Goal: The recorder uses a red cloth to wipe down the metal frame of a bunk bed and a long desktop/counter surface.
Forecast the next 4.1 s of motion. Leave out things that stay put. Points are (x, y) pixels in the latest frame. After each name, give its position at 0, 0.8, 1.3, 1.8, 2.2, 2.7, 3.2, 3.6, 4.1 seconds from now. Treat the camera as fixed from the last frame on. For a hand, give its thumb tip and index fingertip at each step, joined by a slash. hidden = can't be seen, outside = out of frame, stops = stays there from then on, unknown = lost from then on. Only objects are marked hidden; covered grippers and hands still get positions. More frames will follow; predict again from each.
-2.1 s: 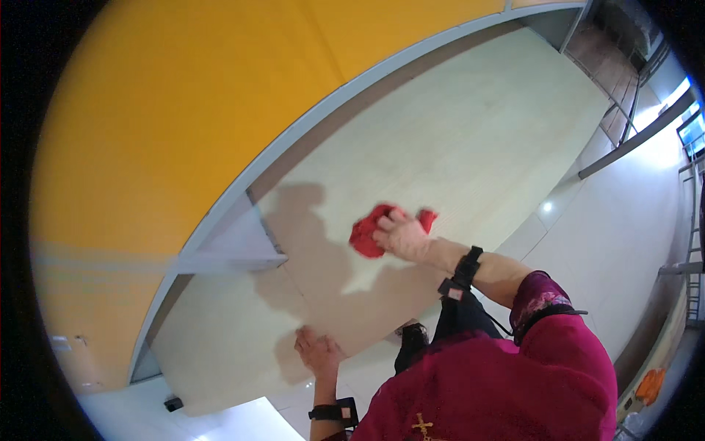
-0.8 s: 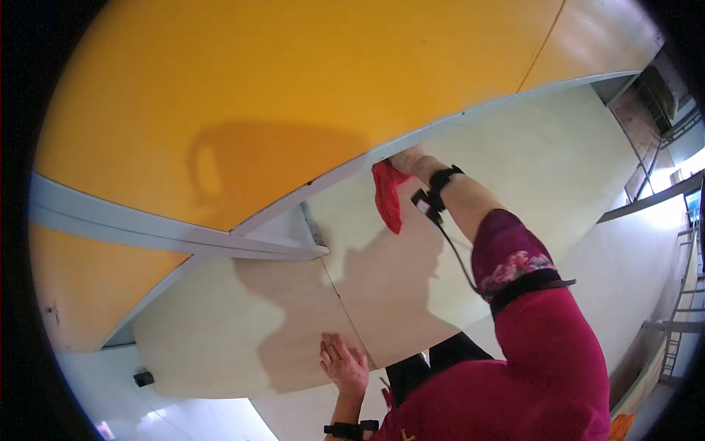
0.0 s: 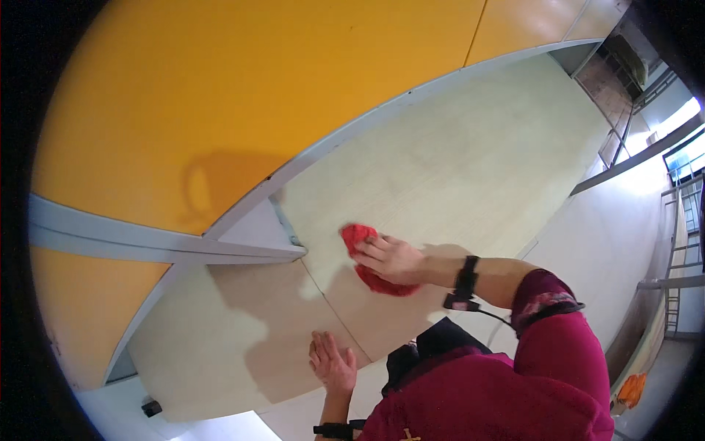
red cloth: (372, 260) (323, 251) (358, 327) (324, 294) (435, 254) (333, 312) (358, 334) (336, 295) (300, 347)
left hand: (349, 354)/(325, 335) (351, 349)/(328, 332) (345, 350)/(332, 330) (313, 375)/(293, 359) (311, 376)/(292, 360) (314, 378)/(293, 361) (297, 392)/(289, 378) (288, 389)/(284, 377) (281, 345)/(282, 334)
right hand: (377, 255)/(363, 245) (323, 246)/(302, 235) (359, 314)/(341, 304) (327, 292)/(318, 278) (429, 237)/(431, 221) (326, 315)/(323, 292) (354, 327)/(349, 309) (329, 291)/(330, 280) (309, 334)/(301, 322)

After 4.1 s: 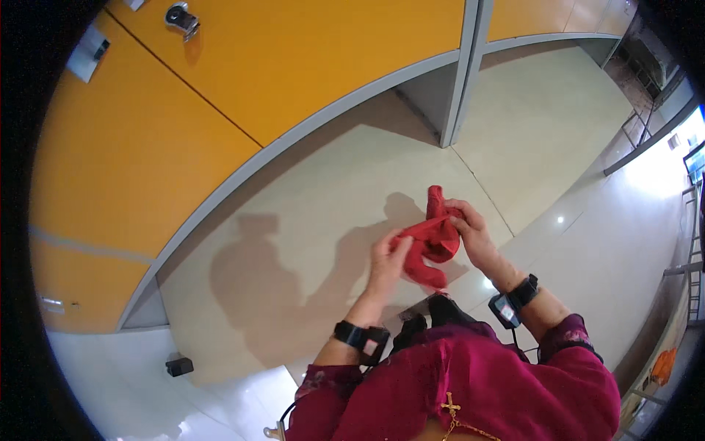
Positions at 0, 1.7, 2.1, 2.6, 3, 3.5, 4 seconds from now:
red cloth: (432, 240) (285, 200) (253, 237) (311, 268) (356, 265) (397, 230) (469, 208)
left hand: (409, 240)/(408, 231) (296, 210)/(279, 200) (271, 219)/(251, 222) (320, 282)/(313, 257) (381, 291)/(377, 261) (424, 249)/(422, 218) (488, 238)/(492, 213)
right hand: (446, 220)/(439, 207) (460, 244)/(454, 231) (460, 243)/(454, 230) (470, 238)/(463, 223) (468, 235)/(463, 222) (489, 316)/(486, 310) (485, 329)/(482, 324)

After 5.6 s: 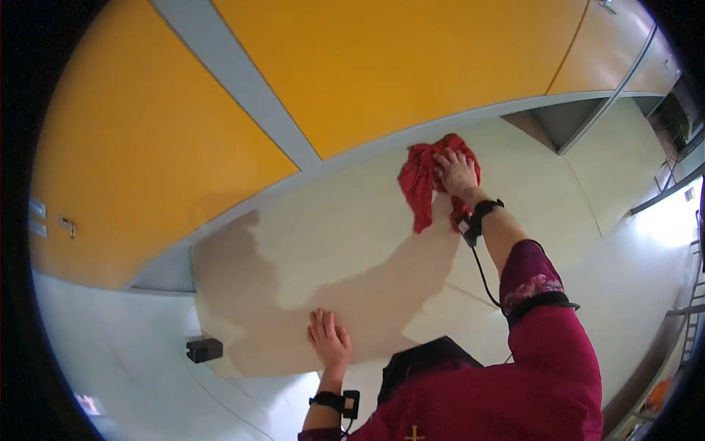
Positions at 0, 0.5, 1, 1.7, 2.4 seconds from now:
red cloth: (436, 176) (452, 203) (363, 245) (308, 244) (275, 239)
left hand: (342, 329)/(329, 313) (341, 333)/(327, 315) (343, 330)/(329, 313) (325, 349)/(304, 332) (287, 360)/(263, 349)
right hand: (436, 169)/(437, 155) (455, 217)/(446, 202) (367, 277)/(346, 266) (302, 268)/(291, 249) (269, 260)/(260, 241)

